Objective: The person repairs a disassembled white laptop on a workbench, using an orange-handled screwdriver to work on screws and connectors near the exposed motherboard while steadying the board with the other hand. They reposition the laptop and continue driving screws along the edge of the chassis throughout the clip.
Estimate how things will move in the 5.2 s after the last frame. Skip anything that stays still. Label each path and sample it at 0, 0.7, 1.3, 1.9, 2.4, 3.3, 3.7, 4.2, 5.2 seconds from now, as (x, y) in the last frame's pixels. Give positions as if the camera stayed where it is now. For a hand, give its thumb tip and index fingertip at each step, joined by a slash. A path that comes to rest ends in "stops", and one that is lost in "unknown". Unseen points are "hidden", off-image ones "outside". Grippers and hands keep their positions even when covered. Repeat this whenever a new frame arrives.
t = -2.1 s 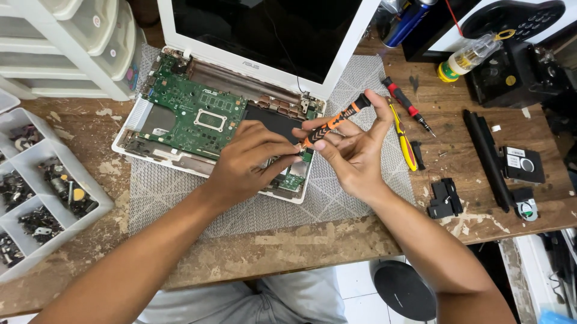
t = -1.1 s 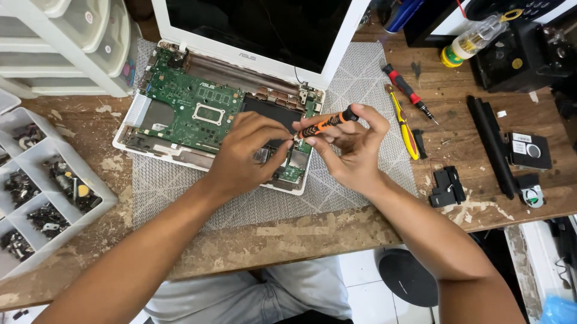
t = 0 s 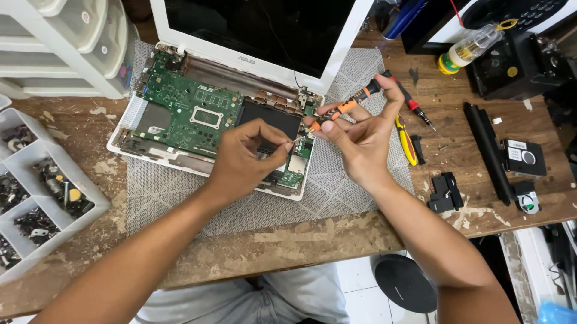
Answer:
orange and black precision screwdriver: (343, 108) (344, 110) (339, 105) (327, 112) (322, 118) (329, 113) (326, 113) (333, 111) (327, 116)
left hand: (288, 149)/(285, 144) (293, 148)/(295, 138) (300, 168)/(305, 138) (301, 180)/(299, 146) stops
right hand: (325, 125)/(380, 80) (323, 129)/(381, 81) (323, 124)/(363, 79) (319, 129)/(344, 94) (317, 137)/(332, 101) (317, 133)/(340, 96) (313, 133)/(337, 93) (317, 127)/(352, 94) (315, 135)/(340, 97)

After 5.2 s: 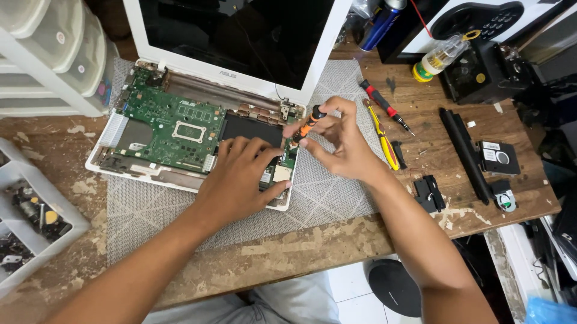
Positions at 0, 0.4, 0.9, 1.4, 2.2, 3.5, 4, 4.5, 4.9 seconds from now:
orange and black precision screwdriver: (307, 126) (306, 124) (311, 123) (302, 123) (301, 127) (303, 124) (303, 126) (323, 112) (317, 117)
left hand: (285, 185)/(281, 155) (284, 186)/(280, 155) (284, 186)/(279, 156) (284, 186)/(283, 162) (282, 186)/(282, 164) (284, 187)/(284, 162) (283, 185)/(284, 157) (281, 185)/(283, 169) (280, 183)/(285, 171)
right hand: (297, 145)/(318, 108) (298, 142)/(319, 108) (302, 137)/(325, 105) (297, 138)/(315, 108) (298, 142)/(310, 111) (297, 142)/(314, 111) (292, 141)/(311, 109) (307, 129)/(342, 92) (300, 137)/(336, 96)

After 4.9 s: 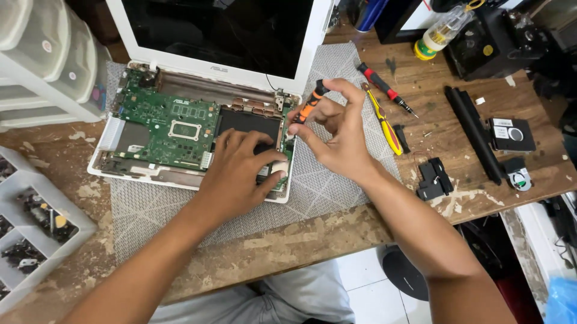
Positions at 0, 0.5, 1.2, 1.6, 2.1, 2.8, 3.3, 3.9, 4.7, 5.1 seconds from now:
orange and black precision screwdriver: (308, 106) (312, 109) (309, 111) (311, 109) (313, 123) (312, 138) (307, 136) (309, 127) (317, 104) (316, 105)
left hand: (278, 176)/(282, 163) (286, 169)/(281, 154) (281, 161)/(278, 163) (278, 159)/(276, 161) (275, 156)/(268, 138) (272, 158)/(272, 157) (271, 156)/(271, 155) (271, 157)/(270, 156) (265, 144)/(271, 148) (263, 145)/(269, 148)
right hand: (293, 128)/(326, 83) (298, 130)/(337, 76) (302, 131)/(333, 74) (300, 128)/(334, 75) (298, 139)/(346, 95) (299, 147)/(350, 108) (295, 150)/(344, 116) (293, 149)/(338, 109) (309, 120)/(349, 79) (308, 119)/(349, 78)

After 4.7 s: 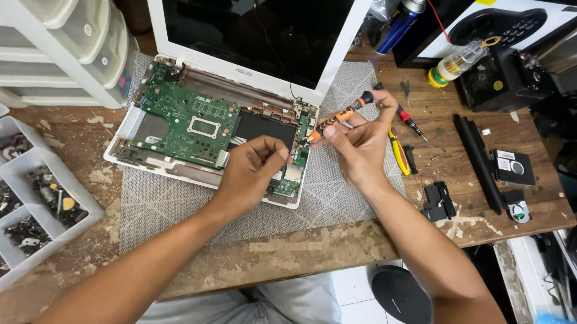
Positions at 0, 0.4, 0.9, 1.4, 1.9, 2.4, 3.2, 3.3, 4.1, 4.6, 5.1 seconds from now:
orange and black precision screwdriver: (339, 117) (339, 118) (341, 117) (340, 118) (341, 118) (346, 114) (308, 152) (307, 153) (306, 163) stops
left hand: (286, 150)/(290, 154) (284, 150)/(289, 154) (284, 150)/(288, 152) (284, 149)/(288, 151) (284, 149)/(288, 152) (280, 146)/(286, 140) (279, 153)/(284, 153) stops
right hand: (330, 131)/(372, 97) (329, 130)/(373, 96) (328, 131)/(376, 98) (327, 130)/(376, 99) (325, 132)/(377, 98) (332, 127)/(387, 92) (307, 170)/(319, 133) (306, 170)/(318, 136) (299, 182)/(314, 153) (312, 178)/(320, 153) (312, 176)/(324, 152)

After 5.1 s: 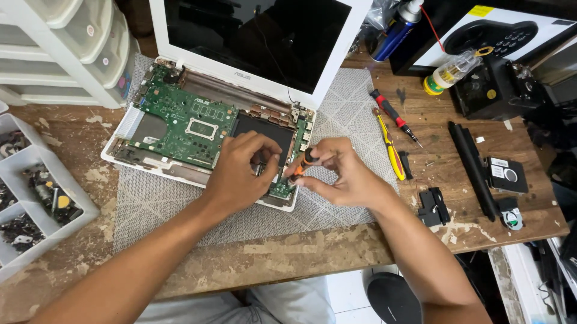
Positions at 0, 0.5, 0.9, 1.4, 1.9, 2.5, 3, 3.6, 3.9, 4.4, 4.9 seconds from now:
left hand: (276, 158)/(279, 157) (279, 182)/(292, 155) (277, 184)/(293, 153) (277, 187)/(293, 151) (277, 186)/(292, 153) (277, 187)/(287, 160) (277, 182)/(288, 161) (277, 175)/(285, 166) (276, 165)/(286, 161) (272, 152)/(287, 155) (273, 152)/(286, 154)
right hand: (308, 180)/(320, 155) (298, 176)/(318, 149) (299, 179)/(318, 149) (298, 175)/(317, 147) (300, 176)/(321, 148) (304, 181)/(319, 156) (299, 176)/(324, 147) (304, 182)/(319, 157) (297, 184)/(313, 157) (292, 185)/(304, 164) (298, 181)/(312, 159)

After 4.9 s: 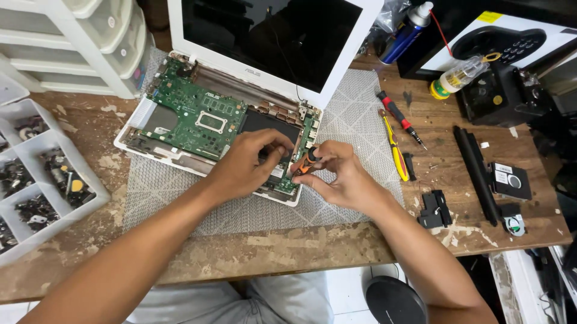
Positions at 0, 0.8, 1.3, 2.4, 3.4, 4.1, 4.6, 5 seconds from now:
orange and black precision screwdriver: (306, 165) (307, 161) (305, 165) (328, 141) (315, 155) (307, 163) (302, 170) (315, 152)
left hand: (281, 147)/(293, 148) (282, 149)/(294, 152) (283, 151)/(295, 154) (290, 181)/(295, 156) (288, 174)/(294, 157) (289, 173)/(291, 163) (291, 169)/(287, 162) (291, 168)/(288, 163)
right hand: (303, 176)/(318, 155) (298, 177)/(314, 153) (299, 181)/(312, 160) (311, 161)/(343, 119) (304, 173)/(328, 141) (297, 175)/(312, 148) (297, 182)/(301, 163) (305, 172)/(330, 138)

